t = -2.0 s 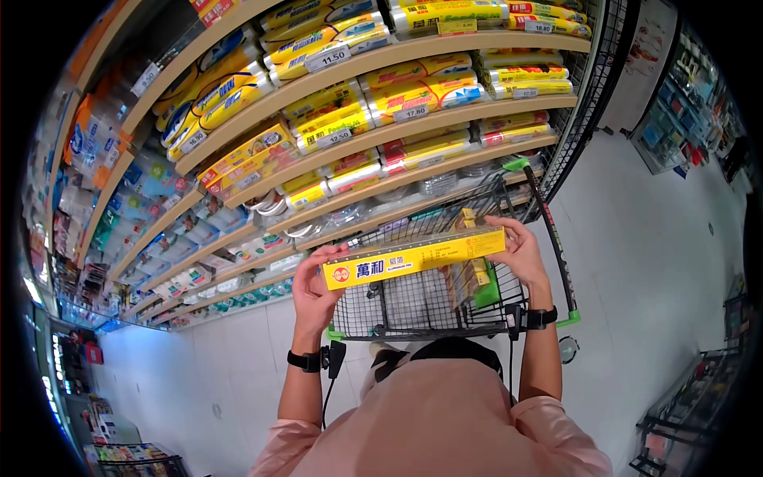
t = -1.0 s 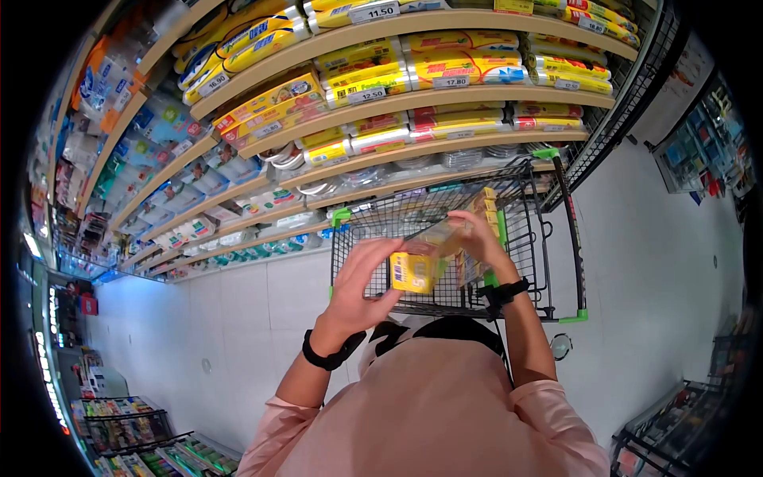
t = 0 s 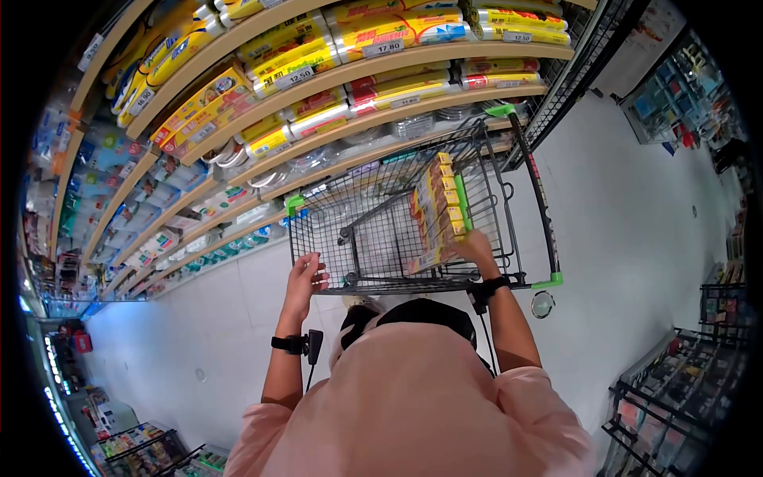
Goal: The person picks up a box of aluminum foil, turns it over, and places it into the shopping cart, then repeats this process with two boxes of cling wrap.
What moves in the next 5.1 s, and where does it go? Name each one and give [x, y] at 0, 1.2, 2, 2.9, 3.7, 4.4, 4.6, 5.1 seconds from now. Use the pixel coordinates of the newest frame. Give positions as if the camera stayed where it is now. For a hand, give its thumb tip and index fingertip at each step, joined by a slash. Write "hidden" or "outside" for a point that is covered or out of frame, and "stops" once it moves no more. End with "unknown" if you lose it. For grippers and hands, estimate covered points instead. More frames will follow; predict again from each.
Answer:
yellow and red Glad cling wrap box: hidden hidden hidden hidden hidden [248, 117] [264, 135] [307, 141]
left hand: [314, 256]/[319, 256] [255, 272]/[260, 285] [216, 243]/[216, 240] [205, 230]/[206, 226] [188, 205]/[189, 200] [156, 187]/[167, 159] [180, 203]/[176, 173] [225, 210]/[203, 180]
right hand: [452, 247]/[462, 242] [457, 192]/[459, 197] unknown

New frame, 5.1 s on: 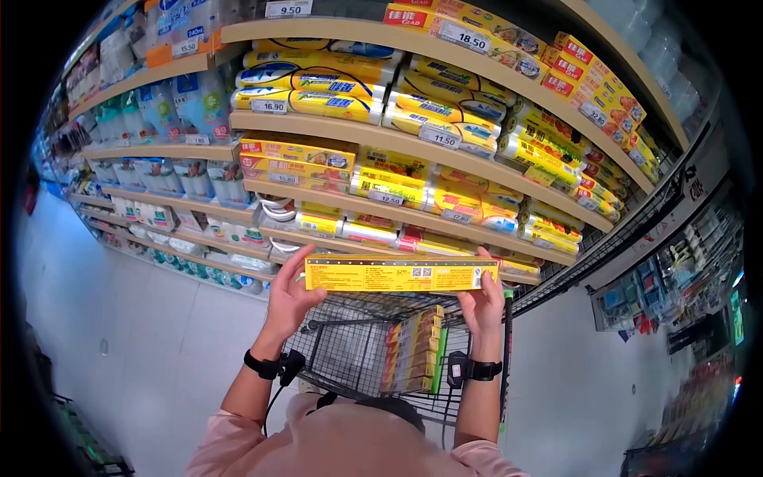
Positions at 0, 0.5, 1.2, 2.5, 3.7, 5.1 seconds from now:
yellow and red Glad cling wrap box: [402, 274] [385, 284] [367, 281] [368, 289] [410, 327] [415, 316]
left hand: [325, 290]/[312, 248] [307, 286]/[298, 264] [340, 281]/[308, 248] [292, 270]/[296, 268] [304, 339]/[307, 339] [278, 323]/[278, 339]
right hand: [488, 272]/[480, 250] [471, 276]/[462, 260] [431, 284]/[416, 276] [436, 300]/[441, 276] [422, 325]/[436, 321] [425, 319]/[426, 319]

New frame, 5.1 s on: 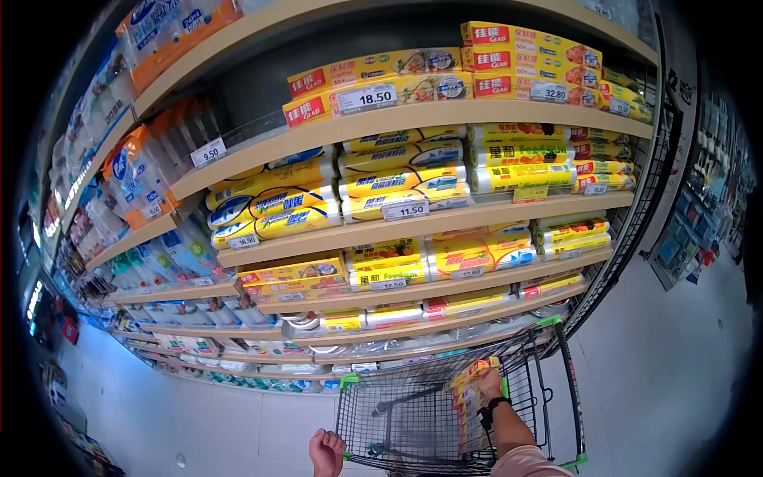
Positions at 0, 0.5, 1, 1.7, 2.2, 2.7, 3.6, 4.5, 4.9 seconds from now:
yellow and red Glad cling wrap box: [373, 68] [373, 68] [373, 68] [373, 68] [343, 72] [280, 86] [321, 360] [363, 392] [439, 418]
left hand: [320, 430]/[323, 444] [376, 437]/[385, 451] [343, 419]/[352, 427] [322, 402]/[326, 408] [311, 400]/[317, 407] [303, 389]/[308, 395] [269, 367]/[271, 354] [281, 416]/[284, 390] [355, 446]/[353, 421]
right hand: [478, 377]/[479, 377] [502, 387]/[500, 388] [499, 286]/[498, 285] [382, 62]/[387, 42] [386, 68]/[383, 49] [340, 73]/[322, 44] [390, 358]/[386, 325] [451, 379]/[456, 351] [524, 396]/[523, 368]

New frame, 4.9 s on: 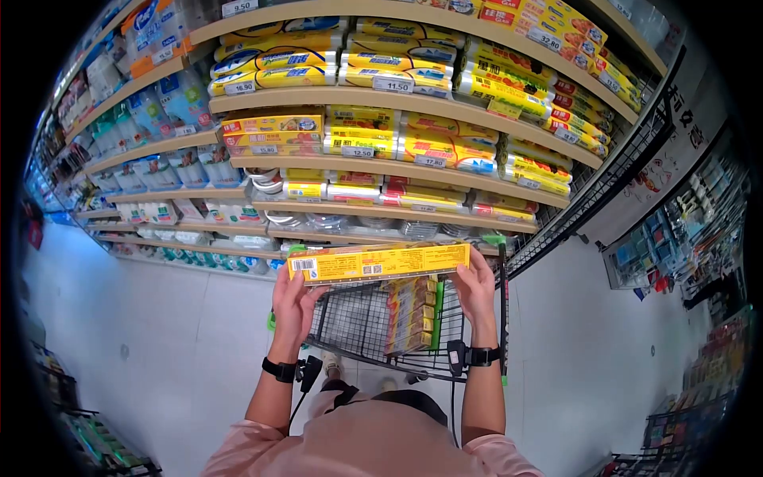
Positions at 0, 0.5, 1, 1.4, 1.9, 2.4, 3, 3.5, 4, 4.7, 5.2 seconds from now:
yellow and red Glad cling wrap box: [379, 262] [424, 279] [434, 304] [411, 306] [401, 287] [412, 309] [402, 286] stops
left hand: [297, 271]/[299, 250] [362, 301]/[348, 265] [420, 358]/[413, 317] [418, 344]/[404, 313] [338, 297]/[349, 298] [350, 320]/[347, 313] [298, 304]/[297, 303] [293, 284]/[291, 283] [299, 273]/[299, 287] [325, 314]/[328, 324] [298, 297]/[301, 306]
right hand: [461, 265]/[464, 243] [503, 282]/[508, 260] [502, 285]/[492, 267] [459, 287]/[449, 283] [468, 289]/[468, 271] [452, 295]/[456, 283] [408, 285]/[413, 270] [417, 278]/[422, 269] [420, 283]/[422, 283] [446, 318]/[447, 316] [441, 295]/[442, 295]

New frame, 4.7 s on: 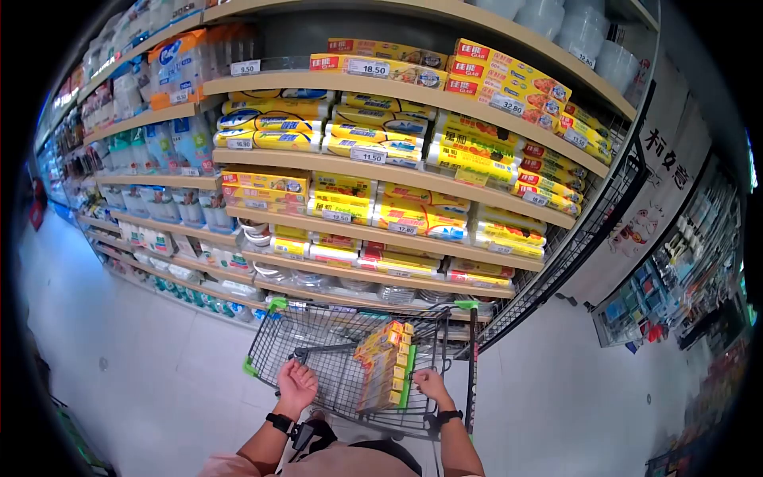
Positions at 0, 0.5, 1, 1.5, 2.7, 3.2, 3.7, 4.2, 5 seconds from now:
yellow and red Glad cling wrap box: [389, 51] [389, 51] [389, 51] [383, 50] [347, 27] [339, 164] [361, 319] [361, 335] [387, 328]
left hand: [291, 359]/[293, 367] [269, 340]/[270, 348] [229, 303]/[229, 309] [232, 285]/[231, 291] [240, 274]/[243, 276] [243, 258]/[268, 253] [305, 310]/[314, 307] [301, 327]/[315, 324] [332, 327]/[330, 307]
right hand: [413, 377]/[415, 376] [408, 354]/[409, 355] [411, 181]/[417, 170] [380, 50]/[391, 36] [330, 39]/[329, 18] [313, 164]/[298, 141] [349, 332]/[347, 302] [420, 329]/[423, 317] [458, 331]/[453, 318]

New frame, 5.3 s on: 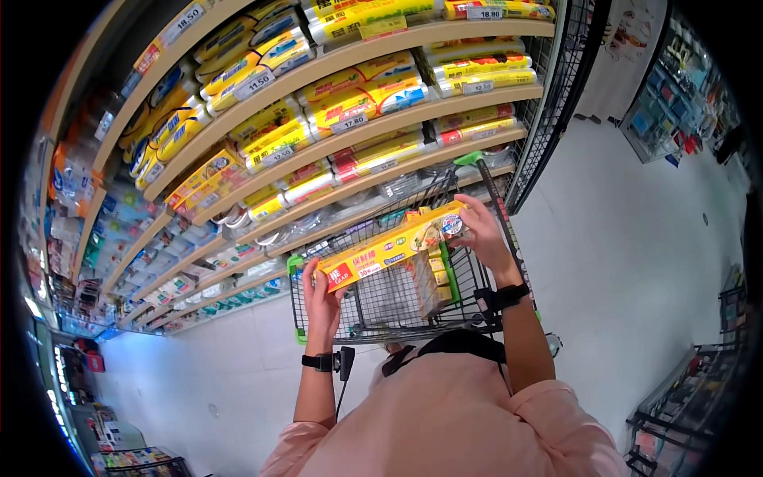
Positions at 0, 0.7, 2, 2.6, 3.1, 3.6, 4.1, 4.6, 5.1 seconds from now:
yellow and red Glad cling wrap box: [392, 246] [394, 258] [395, 241] [404, 241] [406, 240] [404, 257] [406, 262] [398, 253] [398, 252]
left hand: [317, 272]/[317, 257] [315, 278]/[339, 272] [327, 276]/[340, 274] [358, 280]/[383, 303] [373, 309]/[375, 290] [338, 293]/[343, 288] [304, 317]/[307, 314] [284, 318]/[287, 318] [284, 300]/[287, 300]
right hand: [465, 212]/[456, 200] [459, 220]/[451, 214] [453, 221]/[453, 199] [412, 236]/[415, 204] [418, 203]/[420, 200] [444, 219]/[449, 221] [410, 257]/[430, 246] [408, 250]/[414, 240] [415, 245]/[418, 241]

